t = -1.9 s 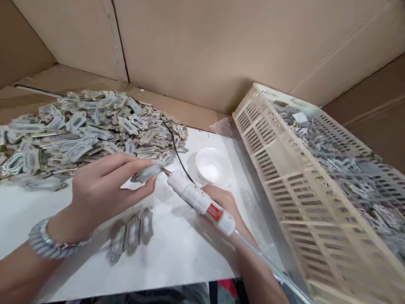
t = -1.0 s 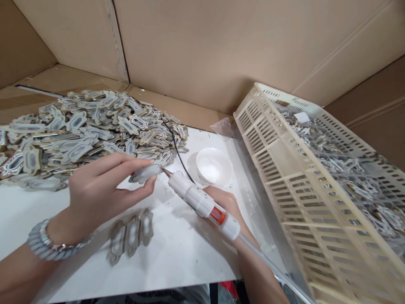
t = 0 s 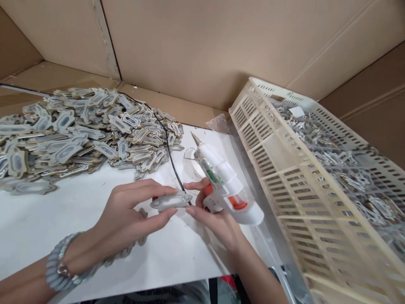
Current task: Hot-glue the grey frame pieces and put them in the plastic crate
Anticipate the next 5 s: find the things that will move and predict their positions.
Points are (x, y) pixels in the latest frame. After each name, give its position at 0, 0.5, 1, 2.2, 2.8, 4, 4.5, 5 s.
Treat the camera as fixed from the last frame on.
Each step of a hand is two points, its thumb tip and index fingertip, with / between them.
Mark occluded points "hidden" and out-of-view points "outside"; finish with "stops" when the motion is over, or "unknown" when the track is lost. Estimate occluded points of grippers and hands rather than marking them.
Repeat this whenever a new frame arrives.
white hot glue gun: (221, 181) (219, 195) (234, 186) (190, 211) (191, 211) (199, 201) (209, 184) (208, 181)
grey frame piece: (171, 202) (174, 212) (166, 194) (136, 165) (136, 165) (128, 158) (128, 154) hidden
left hand: (174, 206)/(178, 193) (172, 185)/(179, 205) (165, 187)/(172, 183) (137, 173)/(131, 156) (138, 172)/(132, 154) (133, 162)/(121, 144) (141, 155)/(132, 140) (126, 227)/(157, 214)
right hand: (181, 206)/(182, 193) (178, 216)/(184, 199) (196, 200)/(190, 197) (179, 220)/(184, 222) (180, 221)/(193, 224) (185, 209)/(197, 214) (192, 194)/(208, 203) (191, 194)/(203, 203)

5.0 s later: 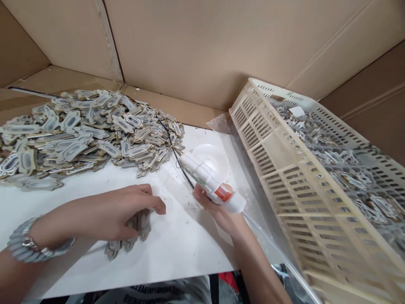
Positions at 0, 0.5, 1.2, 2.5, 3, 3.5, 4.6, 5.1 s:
white hot glue gun: (208, 179) (209, 179) (195, 192) (193, 190) (211, 179) (208, 185) (223, 177) (208, 190)
grey frame piece: (144, 224) (156, 197) (143, 167) (139, 166) (165, 188) (175, 202) (146, 178) (129, 151)
left hand: (128, 223)/(158, 211) (154, 202)/(165, 189) (147, 167)/(132, 175) (143, 167)/(122, 176) (162, 193)/(139, 182) (172, 192)/(159, 193) (146, 167)/(156, 154) (134, 156)/(114, 132)
right hand: (192, 191)/(203, 200) (192, 191)/(204, 200) (186, 201)/(202, 207) (184, 201)/(201, 207) (182, 202)/(187, 186) (175, 212)/(179, 198) (196, 193)/(194, 188) (184, 210)/(187, 205)

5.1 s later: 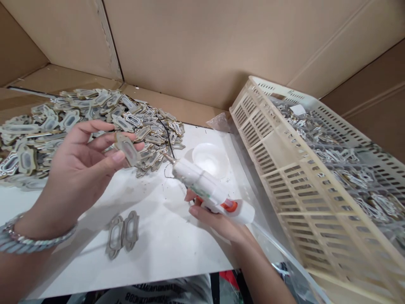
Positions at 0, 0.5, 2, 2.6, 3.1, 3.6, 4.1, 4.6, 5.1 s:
white hot glue gun: (209, 189) (192, 198) (192, 197) (193, 197) (192, 196) (202, 179) (207, 177) stops
grey frame piece: (128, 149) (132, 157) (132, 160) (133, 160) (133, 160) (134, 150) (140, 146) hidden hidden
grey frame piece: (130, 230) (130, 230) (130, 230) (130, 230) (130, 230) (130, 230) (130, 230) (130, 230) (151, 202)
left hand: (134, 155)/(113, 131) (134, 168)/(106, 136) (136, 169)/(108, 136) (139, 171)/(109, 140) (136, 171)/(107, 140) (139, 158)/(115, 138) (141, 150)/(127, 130) (119, 212)/(141, 202) (144, 209)/(152, 199)
right hand: (185, 209)/(188, 204) (175, 215)/(192, 215) (176, 215)/(194, 217) (176, 215)/(195, 216) (177, 214)/(198, 215) (186, 197)/(199, 200) (190, 193)/(200, 199) stops

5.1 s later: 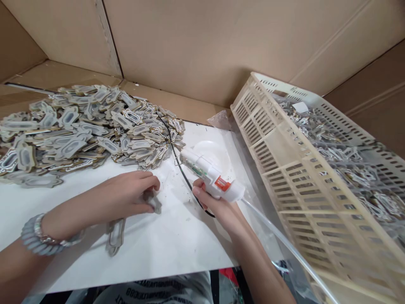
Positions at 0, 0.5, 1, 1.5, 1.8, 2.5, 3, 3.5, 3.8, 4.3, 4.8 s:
white hot glue gun: (209, 174) (209, 175) (193, 189) (192, 189) (192, 189) (208, 176) (204, 181) (205, 191) (209, 187) (220, 178) (201, 193)
grey frame piece: (151, 199) (149, 182) (137, 165) (136, 165) (136, 165) (148, 174) (172, 195) (171, 209) (164, 207) (154, 186) (122, 151)
left hand: (144, 206)/(152, 197) (150, 183)/(153, 182) (144, 165)/(142, 157) (143, 163)/(133, 157) (143, 164)/(133, 157) (148, 176)/(141, 162) (173, 202)/(163, 185) (175, 196)/(186, 201) (169, 198)/(180, 194) (154, 181)/(161, 170) (127, 156)/(117, 132)
right hand: (191, 188)/(203, 197) (190, 189)/(205, 197) (181, 202)/(201, 206) (182, 201)/(202, 206) (181, 202)/(201, 206) (185, 194)/(192, 190) (176, 203)/(179, 190) (172, 216)/(180, 202) (178, 212)/(183, 198) (188, 199)/(191, 192) (176, 216)/(180, 207)

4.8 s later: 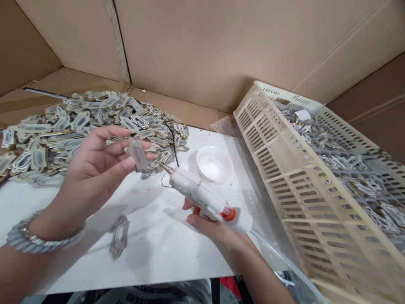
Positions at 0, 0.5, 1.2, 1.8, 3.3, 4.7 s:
white hot glue gun: (206, 198) (198, 202) (196, 201) (197, 201) (208, 184) (209, 184)
grey frame piece: (139, 156) (139, 157) (139, 159) (139, 159) (144, 148) hidden
grey frame piece: (119, 236) (119, 236) (119, 236) (119, 236) (119, 236) (152, 203)
left hand: (139, 160)/(129, 137) (141, 165)/(136, 143) (140, 167)/(135, 146) (139, 166)/(132, 147) (143, 152)/(135, 140) (147, 202)/(147, 201)
right hand: (181, 220)/(184, 211) (175, 220)/(194, 219) (174, 221)/(195, 222) (177, 219)/(196, 220) (189, 200)/(199, 205) (190, 201)/(201, 206)

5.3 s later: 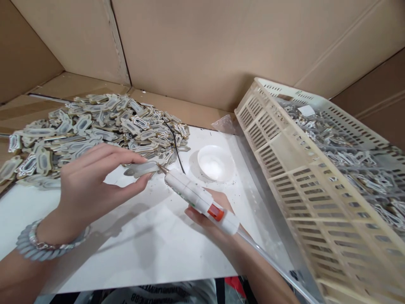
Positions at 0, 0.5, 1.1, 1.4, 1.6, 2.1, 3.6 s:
white hot glue gun: (199, 199) (199, 200) (200, 199) (207, 188) (217, 187) (214, 191) (228, 206)
grey frame piece: (142, 169) (140, 169) (139, 168) (143, 171) (164, 188) (180, 204) (180, 225)
left hand: (149, 170)/(146, 166) (148, 169)/(144, 164) (145, 166)/(139, 161) (147, 170)/(143, 165) (162, 190)/(162, 183) (179, 209)/(179, 201) (181, 252)/(182, 211)
right hand: (183, 212)/(199, 215) (183, 210)/(200, 215) (186, 209)/(200, 215) (188, 202)/(198, 206) (186, 207)/(192, 196) (181, 210)/(185, 199) (181, 232)/(186, 215)

